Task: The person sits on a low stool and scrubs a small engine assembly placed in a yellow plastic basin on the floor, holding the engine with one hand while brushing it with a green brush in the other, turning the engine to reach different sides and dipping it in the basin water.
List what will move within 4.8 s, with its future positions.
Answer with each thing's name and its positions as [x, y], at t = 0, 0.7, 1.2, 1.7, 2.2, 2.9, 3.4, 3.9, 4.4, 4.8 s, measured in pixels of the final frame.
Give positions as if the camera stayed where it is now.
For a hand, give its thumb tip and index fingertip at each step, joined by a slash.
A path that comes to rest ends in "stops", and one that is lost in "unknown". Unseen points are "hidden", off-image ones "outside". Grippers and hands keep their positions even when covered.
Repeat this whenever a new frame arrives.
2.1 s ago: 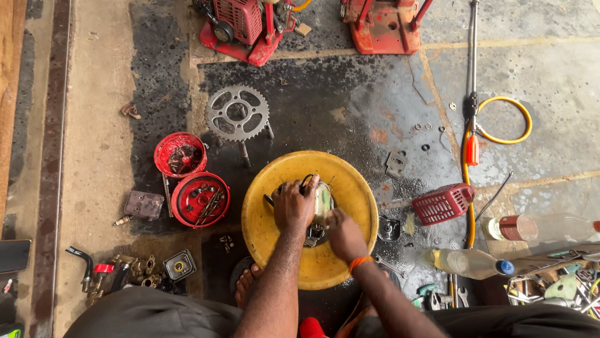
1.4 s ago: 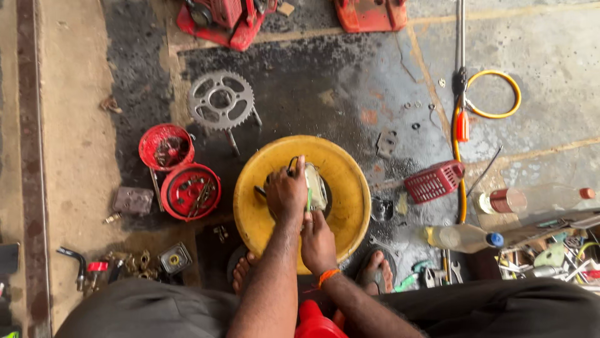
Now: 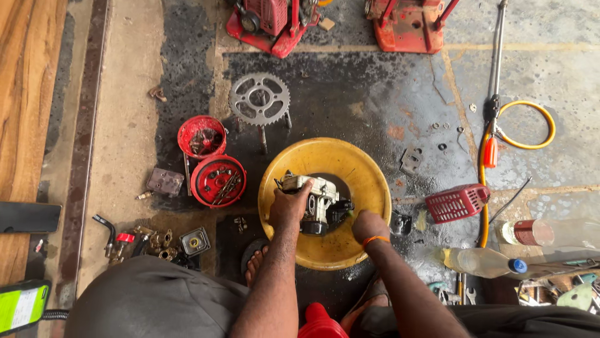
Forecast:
small metal engine assembly: [316, 202] [317, 200] [323, 196] [323, 193] [321, 192] [319, 194] [313, 197] [312, 199] [326, 195] [329, 194]
green toothbrush: [352, 214] [337, 224] [345, 205] [343, 200] [342, 198] [340, 200] [335, 227] [333, 228] [337, 202] [340, 205]
left hand: [314, 182]/[278, 191] [329, 191]/[292, 169] [339, 188]/[302, 165] [341, 186]/[302, 175] [337, 184]/[296, 176] [329, 181]/[288, 178] [315, 177]/[272, 175] [301, 175]/[272, 185] [334, 175]/[292, 181] [338, 176]/[295, 182]
right hand: [360, 222]/[361, 222] [345, 233]/[347, 233] [353, 214]/[355, 220] [341, 211]/[343, 215] [339, 210]/[339, 217] [334, 213]/[328, 223] [347, 237]/[347, 237] [342, 234]/[344, 236] [341, 214]/[344, 217] [344, 217]/[349, 219]

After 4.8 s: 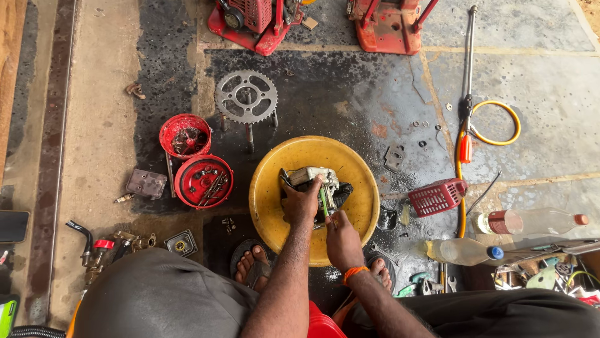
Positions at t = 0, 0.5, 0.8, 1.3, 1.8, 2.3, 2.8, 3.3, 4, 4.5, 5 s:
small metal engine assembly: [315, 192] [313, 194] [313, 193] [303, 199] [313, 199] [318, 195] [319, 194] [306, 195] [309, 200] stops
green toothbrush: [325, 203] [322, 198] [326, 204] [341, 204] [337, 222] [356, 225] [350, 223] [352, 201] [324, 227] [315, 228] [334, 225]
left hand: [323, 174]/[280, 181] [317, 178]/[277, 190] [311, 173]/[273, 189] [301, 175]/[276, 177] [318, 181]/[282, 176] [342, 195]/[309, 168] [344, 190]/[311, 164] [310, 174]/[275, 175] [308, 184]/[275, 182] [306, 186]/[280, 184] [309, 181]/[279, 179]
right hand: [330, 214]/[335, 216] [323, 210]/[327, 214] [335, 219]/[340, 221] [347, 221]/[349, 221] [342, 233]/[343, 234] [368, 229]/[374, 236] [362, 228]/[370, 230] [360, 206]/[365, 207] [326, 240]/[321, 255] [321, 240]/[325, 249] [339, 229]/[345, 227]

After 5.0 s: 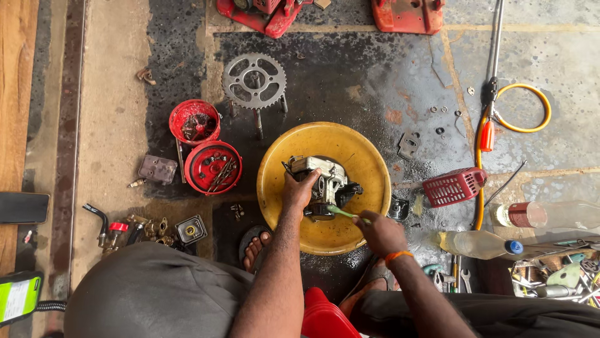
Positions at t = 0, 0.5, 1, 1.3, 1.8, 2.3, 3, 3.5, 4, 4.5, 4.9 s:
green toothbrush: [345, 213] [335, 209] [348, 203] [361, 207] [340, 214] [338, 196] [346, 200] [334, 195] [340, 196] [343, 207] [337, 203]
left hand: [320, 169]/[290, 166] [325, 166]/[295, 162] [322, 165]/[282, 167] [339, 173]/[292, 165] [320, 160]/[278, 168] [332, 162]/[284, 170] [337, 166]/[291, 174] [326, 164]/[280, 175] [330, 163]/[286, 171] [330, 163]/[285, 167] [312, 163]/[278, 169]
right hand: [350, 217]/[356, 216] [348, 213]/[352, 212] [359, 213]/[365, 221] [371, 217]/[377, 222] [345, 224]/[347, 220] [341, 209]/[336, 216] [345, 213]/[352, 216] [333, 208]/[334, 216] [338, 210]/[344, 214] [345, 218]/[353, 218] [343, 220]/[349, 219]

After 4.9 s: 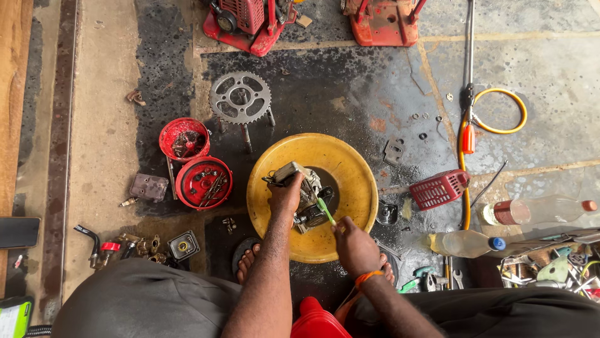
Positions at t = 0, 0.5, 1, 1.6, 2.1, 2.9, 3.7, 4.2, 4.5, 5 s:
small metal engine assembly: [302, 196] [300, 196] [303, 197] [309, 190] [314, 183] [319, 188] [326, 191] stops
green toothbrush: [327, 212] [333, 213] [348, 198] [341, 213] [347, 204] [361, 202] [350, 200] [353, 204] [354, 204] [348, 201]
left hand: [301, 174]/[268, 182] [299, 171]/[274, 176] [303, 169]/[267, 182] [293, 170]/[265, 185] [303, 164]/[295, 170] [328, 170]/[313, 172] [347, 175]/[326, 171] [343, 171]/[320, 170] [338, 168]/[323, 173] [336, 168]/[311, 182]
right hand: [334, 229]/[340, 228] [340, 222]/[340, 217] [357, 213]/[359, 214] [346, 221]/[349, 221] [356, 215]/[357, 215] [381, 216]/[378, 212] [362, 206]/[378, 208] [360, 213]/[376, 216] [354, 215]/[369, 223] [357, 216]/[372, 222]

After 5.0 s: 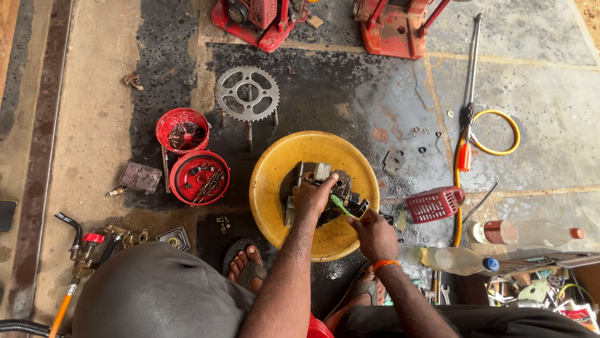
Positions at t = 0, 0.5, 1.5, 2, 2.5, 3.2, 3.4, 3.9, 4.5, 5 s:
green toothbrush: [343, 207] [352, 228] [344, 206] [341, 200] [344, 203] [333, 212] [345, 202] [344, 208] [345, 207] [340, 212]
right hand: [352, 223]/[365, 230] [361, 235]/[369, 240] [357, 218]/[362, 216] [355, 214]/[362, 218] [354, 215]/[359, 217] [335, 218]/[329, 230] [354, 215]/[358, 218] [353, 221]/[357, 223] [353, 227]/[357, 219] [348, 224]/[352, 221]

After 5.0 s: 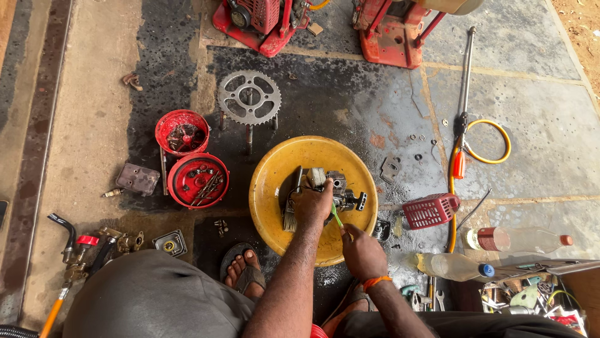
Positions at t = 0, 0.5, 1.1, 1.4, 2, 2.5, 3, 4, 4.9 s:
small metal engine assembly: [321, 197] [320, 198] [314, 197] [314, 197] [320, 197] [320, 198] [317, 197] [308, 194] [298, 187]
green toothbrush: [337, 217] [339, 217] [340, 226] [329, 227] [342, 217] [333, 209] [343, 218] [332, 223] [346, 211]
left hand: [329, 178]/[304, 191] [331, 179]/[306, 192] [310, 168]/[293, 185] [320, 171]/[301, 180] [336, 177]/[310, 173] [331, 175]/[305, 177] [326, 174]/[302, 169] [304, 175]/[296, 197] [271, 164]/[249, 184]
right hand: [345, 229]/[348, 227] [348, 230]/[349, 229] [351, 236]/[352, 238] [340, 235]/[340, 235] [347, 229]/[342, 238] [345, 225]/[343, 232] [350, 228]/[347, 238] [344, 235]/[344, 236] [301, 220]/[308, 207]

